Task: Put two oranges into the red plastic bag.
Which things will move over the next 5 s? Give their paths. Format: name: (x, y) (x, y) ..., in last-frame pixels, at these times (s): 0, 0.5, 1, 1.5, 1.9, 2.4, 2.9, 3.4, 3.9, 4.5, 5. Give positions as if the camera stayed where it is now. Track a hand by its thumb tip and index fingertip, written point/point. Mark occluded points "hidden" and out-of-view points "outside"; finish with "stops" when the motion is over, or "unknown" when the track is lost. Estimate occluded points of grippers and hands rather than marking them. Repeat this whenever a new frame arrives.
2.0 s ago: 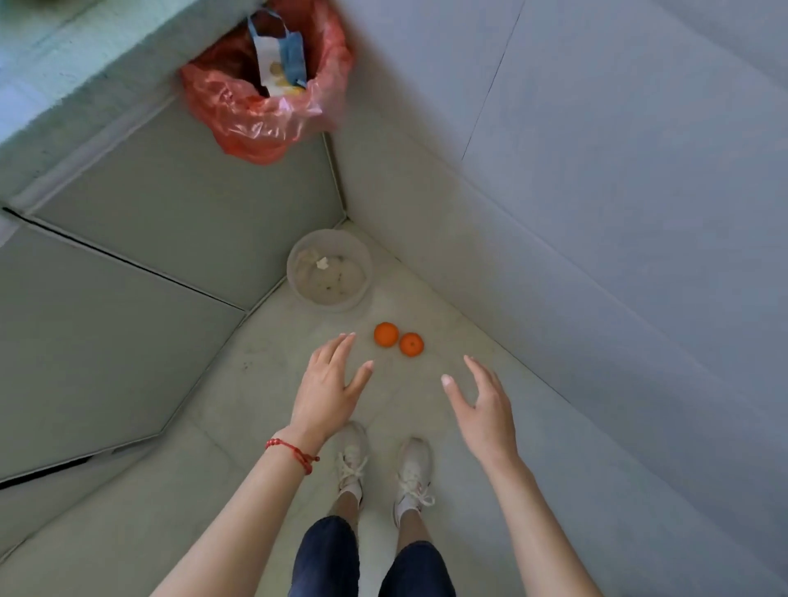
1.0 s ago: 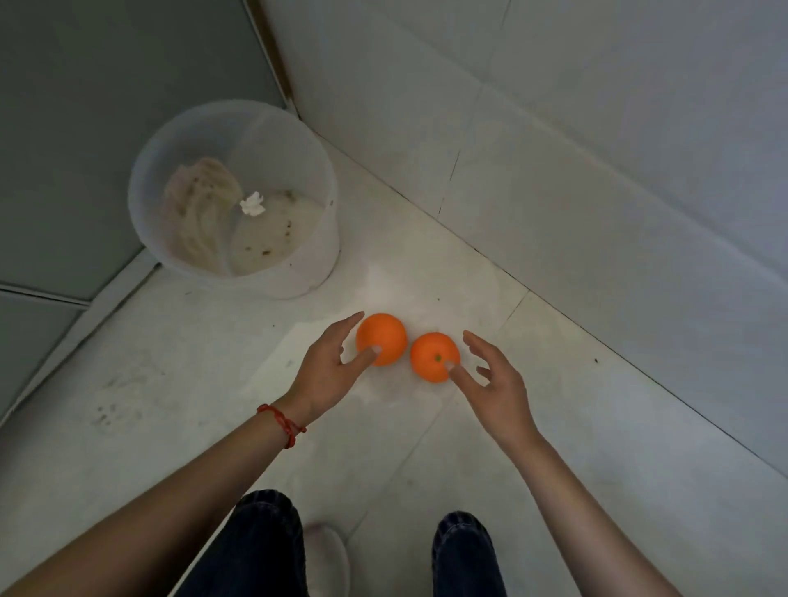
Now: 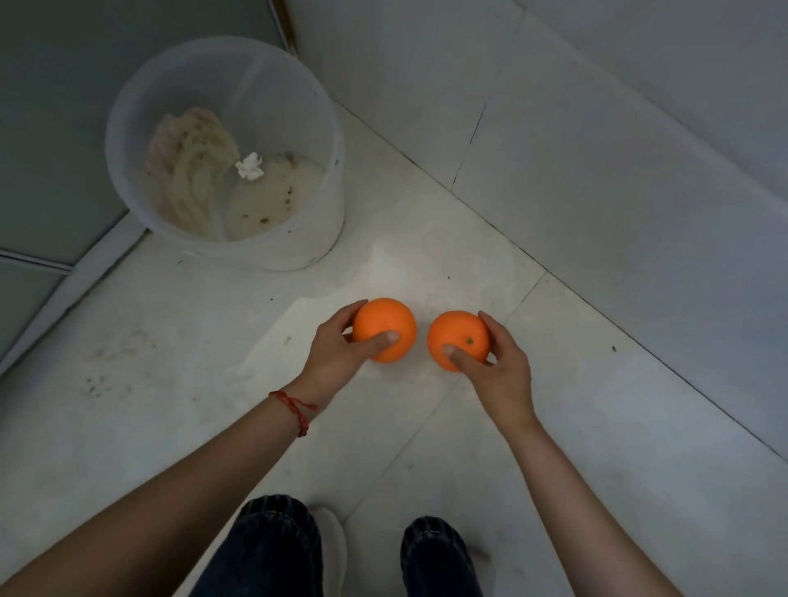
orange: (384, 329) (298, 437) hidden hidden hidden hidden hidden hidden hidden hidden hidden
orange: (458, 340) (478, 417) hidden hidden hidden hidden hidden hidden hidden hidden hidden
left hand: (394, 333)/(370, 299) (334, 404)/(302, 350) unknown
right hand: (445, 347)/(477, 309) (459, 432)/(501, 356) unknown

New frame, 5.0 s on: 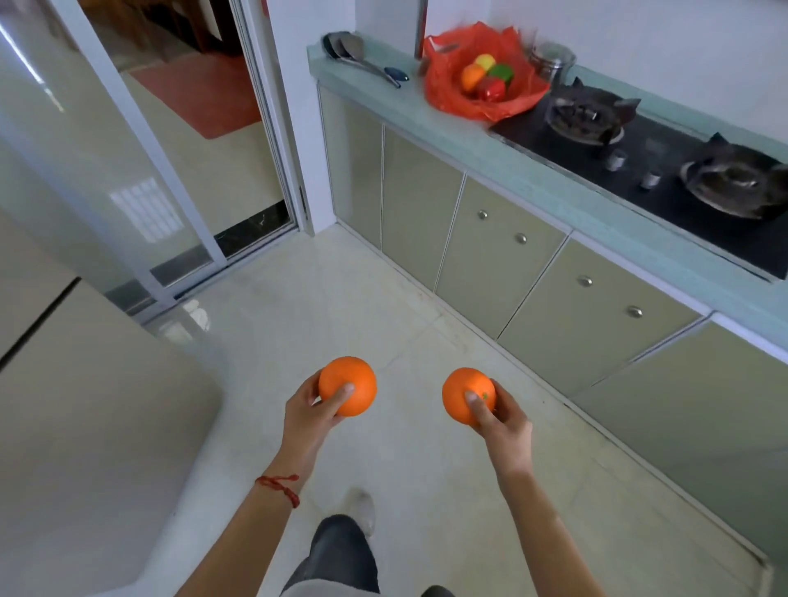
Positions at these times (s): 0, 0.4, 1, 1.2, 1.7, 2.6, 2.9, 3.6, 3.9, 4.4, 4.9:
orange: (347, 385) (352, 279) (372, 168) (373, 149) (380, 114) (455, 83) (458, 83) (462, 97) stops
orange: (469, 395) (455, 274) (448, 156) (441, 139) (433, 107) (491, 86) (484, 86) (483, 95) stops
left hand: (351, 382)/(333, 370) (352, 265)/(341, 261) (381, 147)/(367, 151) (379, 125)/(369, 132) (382, 93)/(376, 96) (460, 62)/(456, 68) (464, 55)/(461, 72) (471, 69)/(465, 85) (471, 69)/(466, 85) (466, 72)/(464, 73) (466, 81)/(472, 82)
right hand: (463, 392)/(483, 378) (449, 265)/(467, 266) (446, 152)/(453, 147) (440, 134)/(445, 132) (430, 98)/(444, 104) (489, 75)/(505, 87) (483, 75)/(501, 86) (478, 83)/(499, 95) (477, 87)/(499, 98) (481, 80)/(501, 90) (480, 93)/(500, 99)

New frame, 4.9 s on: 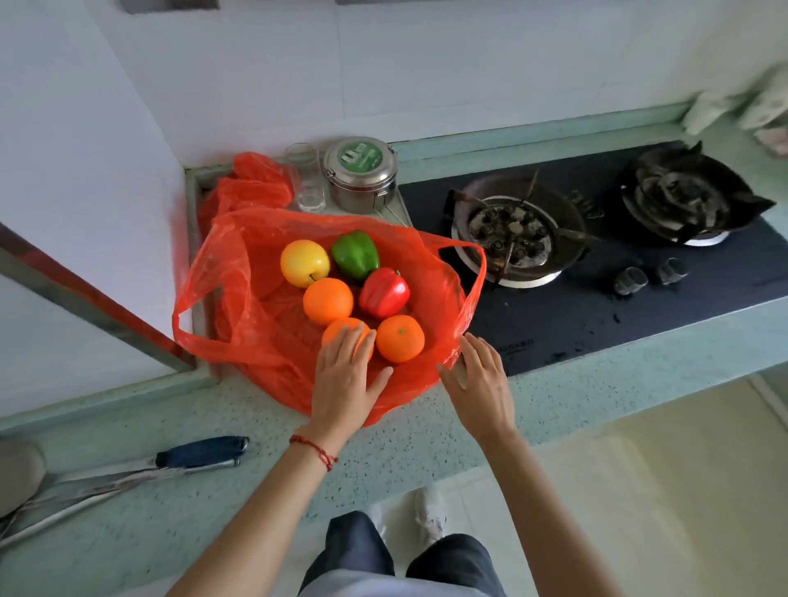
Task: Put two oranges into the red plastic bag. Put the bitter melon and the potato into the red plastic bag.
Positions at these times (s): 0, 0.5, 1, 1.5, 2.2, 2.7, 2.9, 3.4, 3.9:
left hand: (390, 366)/(372, 338) (497, 416)/(480, 379) outside/(695, 539) outside outside outside outside outside outside
right hand: (437, 364)/(460, 337) (575, 442)/(606, 425) outside outside outside outside outside outside unknown

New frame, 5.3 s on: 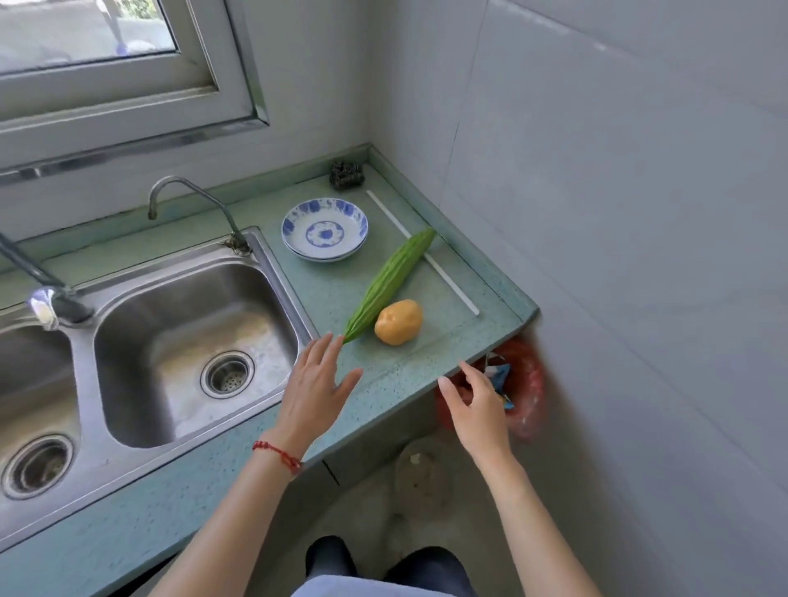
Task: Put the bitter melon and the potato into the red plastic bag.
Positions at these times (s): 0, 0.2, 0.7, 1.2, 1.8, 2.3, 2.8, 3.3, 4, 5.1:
green bitter melon: (389, 282) (389, 282) (389, 282) (387, 281) (379, 285) (365, 300) (313, 381) outside outside hidden
yellow potato: (399, 321) (399, 321) (399, 321) (396, 316) (419, 317) (432, 315) (400, 354) (260, 479) outside hidden
left hand: (359, 364)/(340, 329) (359, 319)/(341, 301) (377, 285)/(364, 282) (387, 292)/(369, 285) (371, 301)/(370, 301) (361, 327)/(361, 318) (322, 414)/(320, 401) outside outside unknown
right hand: (441, 376)/(459, 357) (434, 340)/(446, 334) (409, 309)/(425, 329) (389, 305)/(419, 310) (412, 308)/(426, 315) (429, 310)/(436, 303) (398, 352)/(398, 335) (251, 486)/(248, 448) outside unknown

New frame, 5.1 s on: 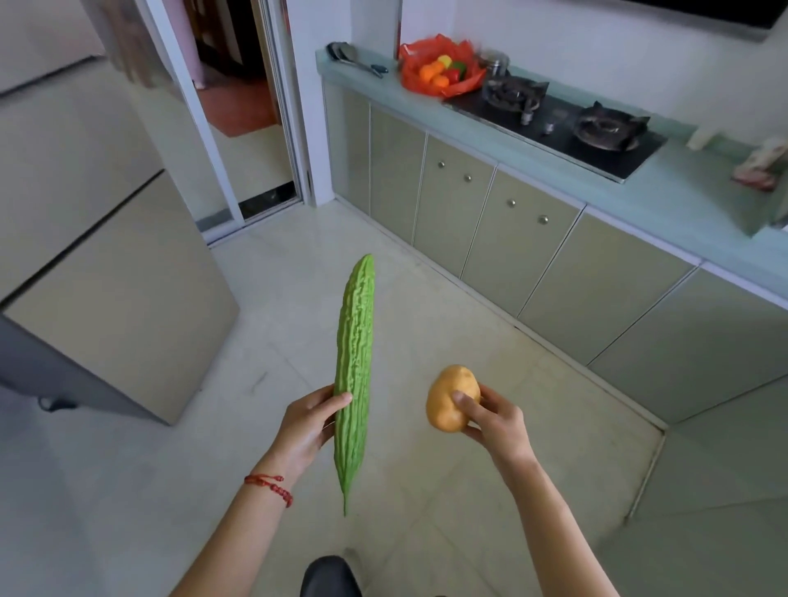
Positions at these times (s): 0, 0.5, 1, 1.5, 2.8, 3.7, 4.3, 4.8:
green bitter melon: (355, 370) (338, 287) (364, 188) (371, 134) (405, 60) (420, 61) stops
yellow potato: (453, 398) (424, 307) (433, 196) (422, 144) (440, 70) (453, 63) (455, 72) (457, 83)
left hand: (352, 394)/(358, 388) (335, 304)/(340, 301) (361, 199)/(363, 200) (368, 142)/(370, 144) (402, 66)/(403, 69) (421, 64)/(420, 66) (422, 60)/(420, 62) (425, 58)/(425, 63)
right hand: (454, 395)/(459, 383) (424, 302)/(431, 297) (434, 191)/(438, 191) (421, 139)/(426, 141) (440, 64)/(446, 70) (453, 57)/(459, 64) (454, 66)/(462, 72) (456, 75)/(465, 86)

